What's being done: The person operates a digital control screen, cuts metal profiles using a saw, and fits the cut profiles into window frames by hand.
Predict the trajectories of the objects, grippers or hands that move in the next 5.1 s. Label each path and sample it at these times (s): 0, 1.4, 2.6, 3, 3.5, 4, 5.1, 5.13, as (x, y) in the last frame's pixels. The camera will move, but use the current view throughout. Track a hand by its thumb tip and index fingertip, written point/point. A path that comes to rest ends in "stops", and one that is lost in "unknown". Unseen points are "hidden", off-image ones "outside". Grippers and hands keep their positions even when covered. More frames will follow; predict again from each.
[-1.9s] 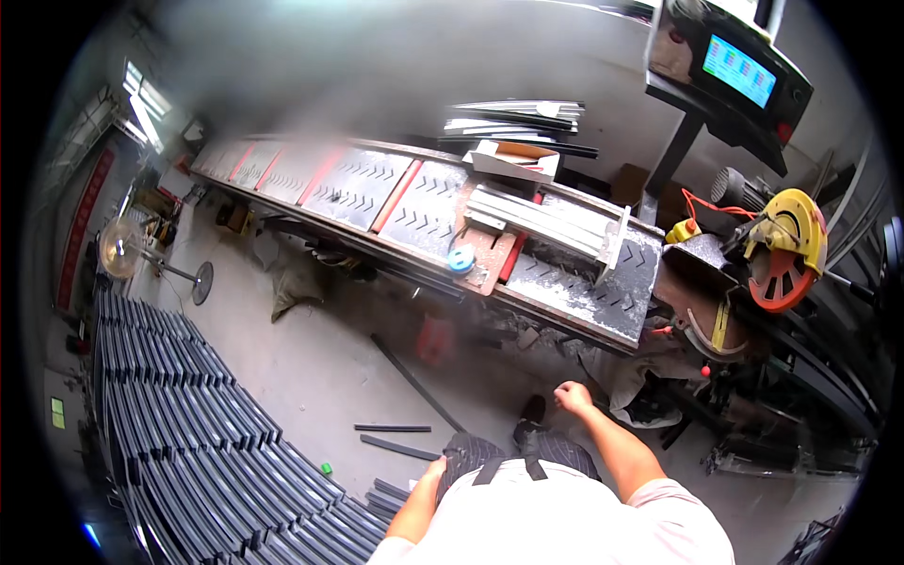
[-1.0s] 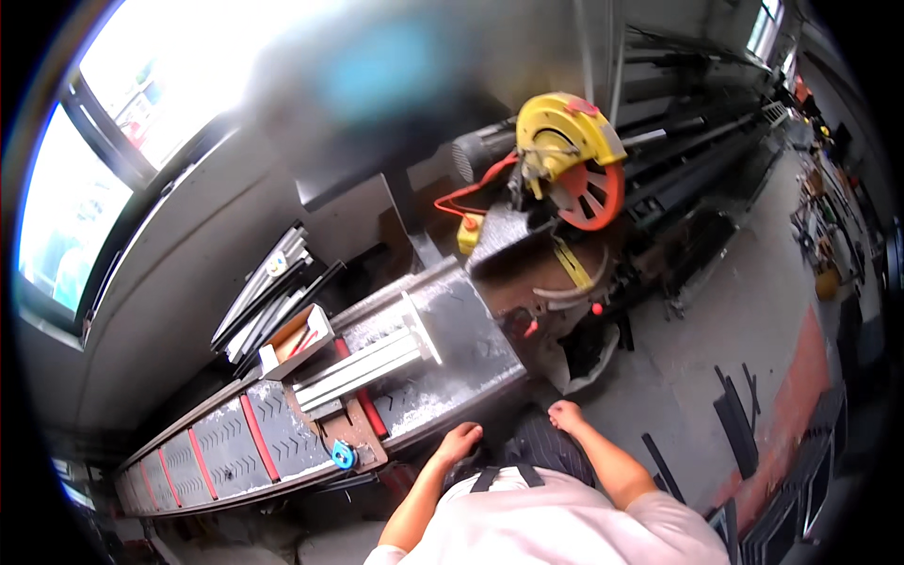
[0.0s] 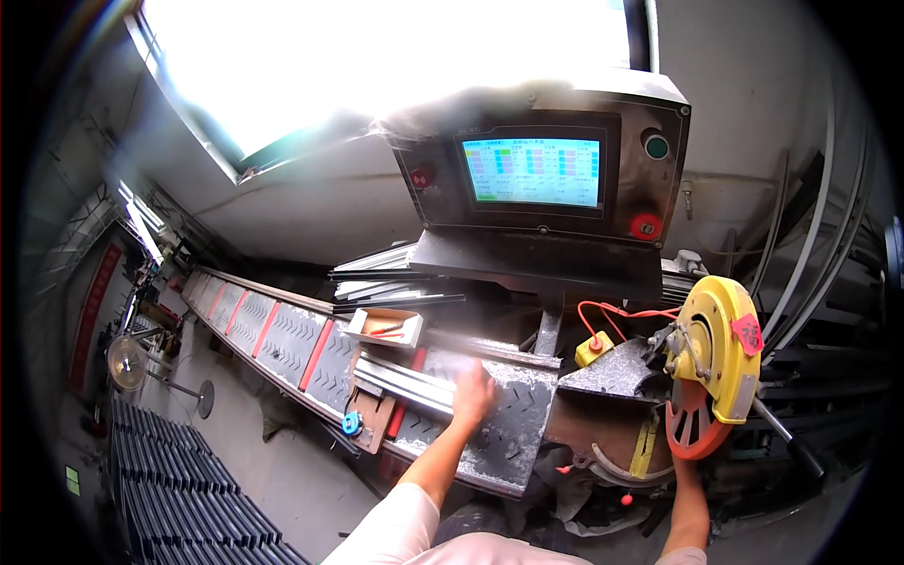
right hand: (678, 407)/(687, 410) (651, 436)/(652, 433) (618, 444)/(629, 425) (620, 448)/(628, 429) (619, 449)/(627, 429) (618, 446)/(628, 425) stops

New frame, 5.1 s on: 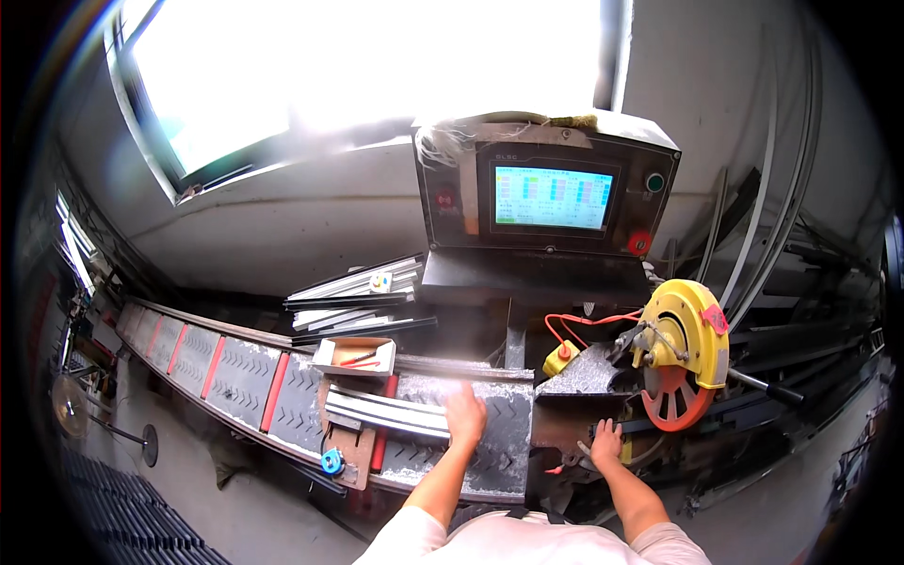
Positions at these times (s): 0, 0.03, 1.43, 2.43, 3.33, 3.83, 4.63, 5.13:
long black metal profile: (706, 421) (709, 423) (627, 416) (608, 420) (614, 419) (614, 419) (598, 418) (588, 408)
left hand: (477, 399)/(465, 390) (479, 399)/(466, 389) (477, 402)/(463, 387) (470, 400)/(462, 386) (468, 401)/(458, 386) (480, 403)/(473, 381) (501, 425)/(499, 410) (497, 412)/(492, 399)
right hand: (596, 436)/(602, 421) (597, 436)/(604, 420) (542, 418)/(542, 420) (531, 421)/(532, 421) (550, 469)/(553, 460) (563, 479)/(565, 474) (554, 501)/(557, 500) unknown

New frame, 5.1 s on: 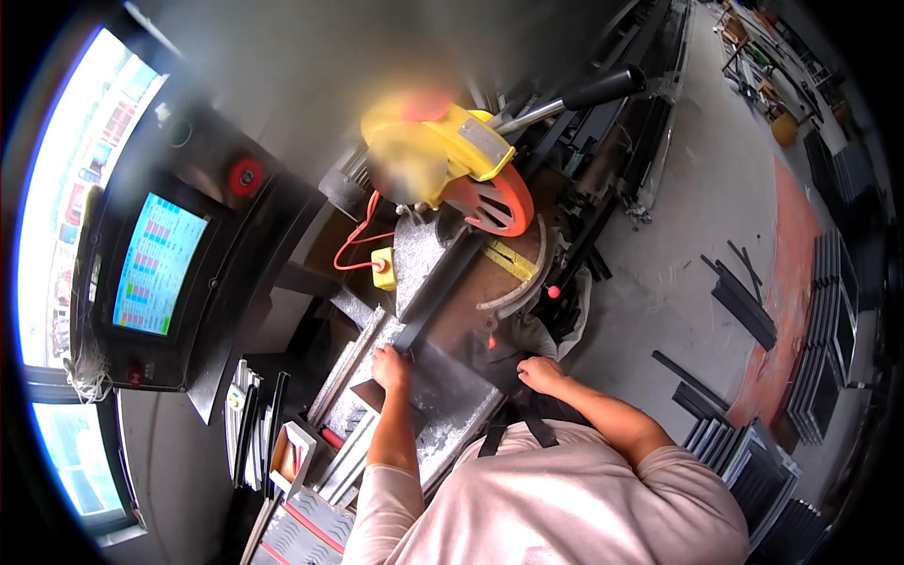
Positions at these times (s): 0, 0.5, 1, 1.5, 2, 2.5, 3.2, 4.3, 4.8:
long black metal profile: (458, 268) (459, 263) (459, 266) (449, 287) (459, 276) (470, 264) (471, 261) (468, 265) (464, 270)
left hand: (407, 356)/(391, 353) (404, 357)/(388, 353) (395, 362)/(386, 359) (396, 346)/(396, 346) (399, 344)/(399, 345) (428, 339)/(413, 335) (439, 324)/(422, 321) stops

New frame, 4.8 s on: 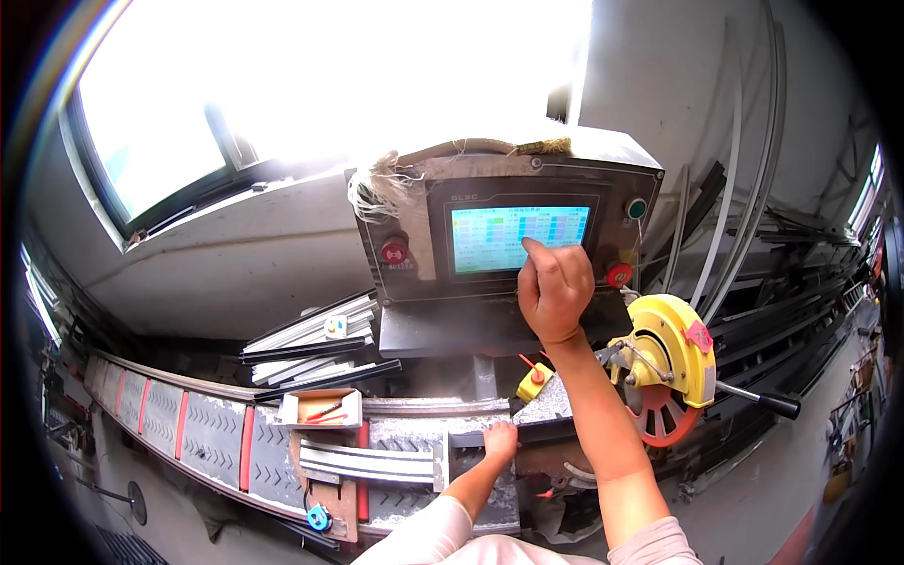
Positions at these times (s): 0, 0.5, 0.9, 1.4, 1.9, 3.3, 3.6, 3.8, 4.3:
long black metal profile: (568, 429) (567, 430) (567, 430) (567, 430) (572, 429) (590, 427) (592, 427) (592, 426) (581, 428)
right hand: (532, 259)/(528, 242) (535, 258)/(520, 229) (531, 258)/(521, 233) (521, 281)/(511, 263) (515, 283)/(496, 259) (526, 306)/(514, 287) (537, 296)/(521, 270) (536, 296)/(521, 272) (518, 284)/(501, 261)

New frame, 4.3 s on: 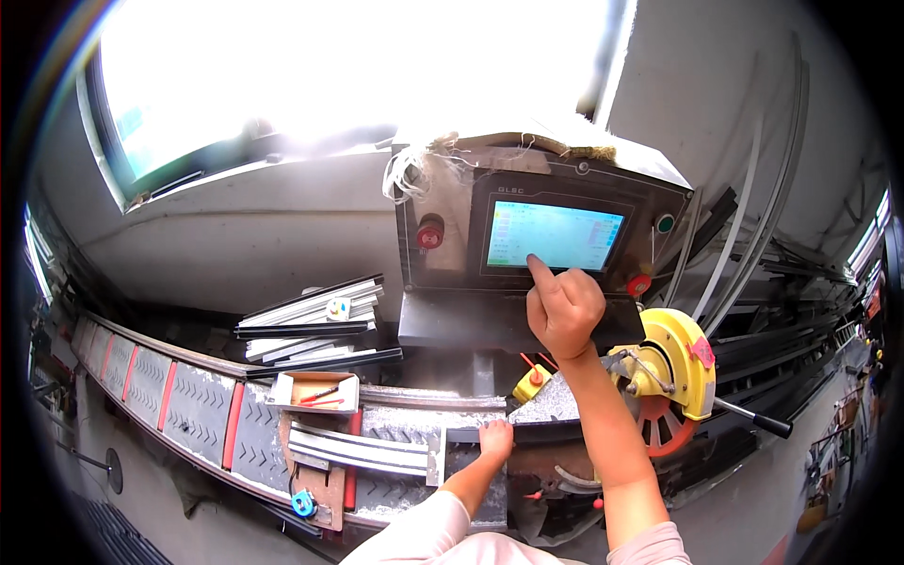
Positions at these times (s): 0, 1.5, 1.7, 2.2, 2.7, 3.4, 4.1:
right hand: (543, 282)/(531, 258) (554, 295)/(538, 265) (554, 294)/(539, 263) (572, 290)/(567, 266) (561, 279)/(559, 253) (571, 266)/(566, 234) (559, 292)/(552, 263)

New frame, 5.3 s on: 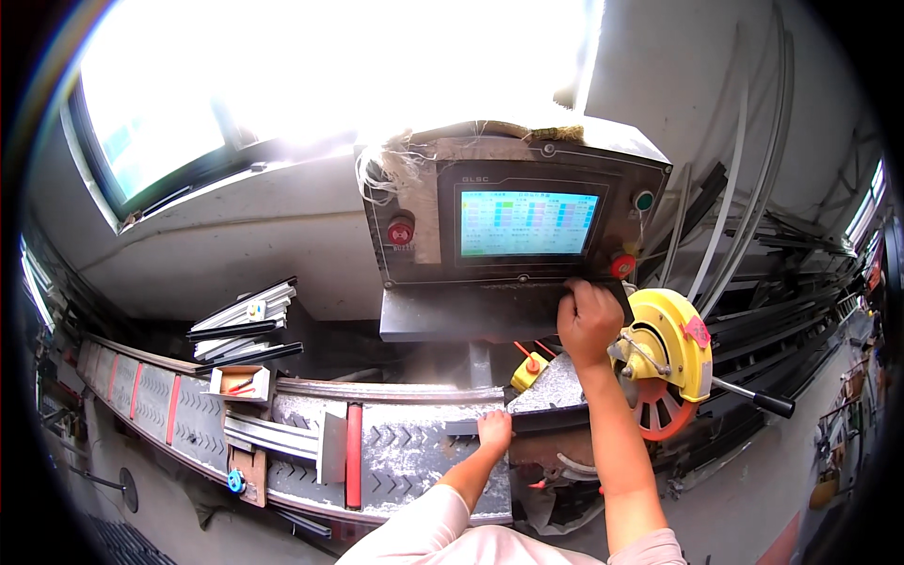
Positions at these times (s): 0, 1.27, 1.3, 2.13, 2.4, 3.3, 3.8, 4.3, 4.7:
right hand: (573, 294)/(570, 285) (572, 291)/(569, 274) (567, 287)/(564, 267) (576, 296)/(572, 272) (574, 298)/(568, 279) (564, 302)/(561, 286) (572, 291)/(564, 277) stops

